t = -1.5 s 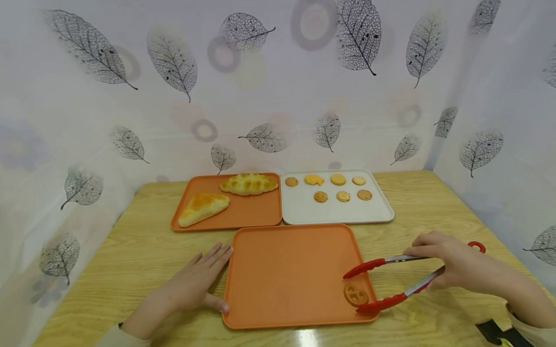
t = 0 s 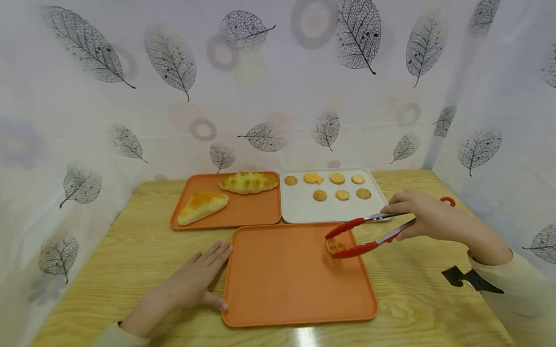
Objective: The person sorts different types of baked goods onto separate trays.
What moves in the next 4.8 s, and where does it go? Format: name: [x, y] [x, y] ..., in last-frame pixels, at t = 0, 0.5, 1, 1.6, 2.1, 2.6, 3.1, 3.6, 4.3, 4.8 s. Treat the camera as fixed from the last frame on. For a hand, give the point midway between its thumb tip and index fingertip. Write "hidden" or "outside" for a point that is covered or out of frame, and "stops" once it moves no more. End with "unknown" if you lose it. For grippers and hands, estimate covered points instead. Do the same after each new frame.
red-tipped metal tongs: [387, 227] [361, 201] [345, 195] [333, 191] [332, 191] [343, 193] [366, 197] [398, 197] [424, 198] [434, 204]
round brown patterned cookie: [335, 248] [316, 215] [305, 204] [297, 200] stops
right hand: [389, 230] [365, 202] [348, 195] [337, 192] [334, 191] [347, 194] [372, 200] [404, 204] [431, 204] [443, 213]

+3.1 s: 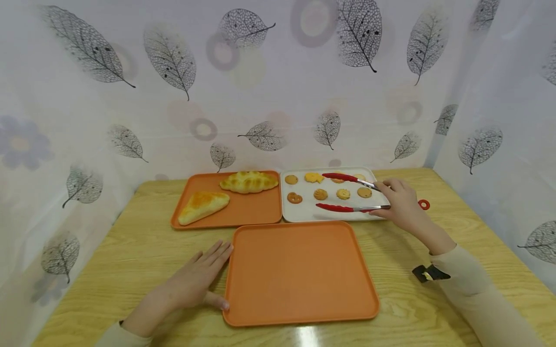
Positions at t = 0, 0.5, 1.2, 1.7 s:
red-tipped metal tongs: [367, 196] [399, 196] [424, 197] [435, 203]
right hand: [373, 199] [404, 203] [431, 203] [444, 211]

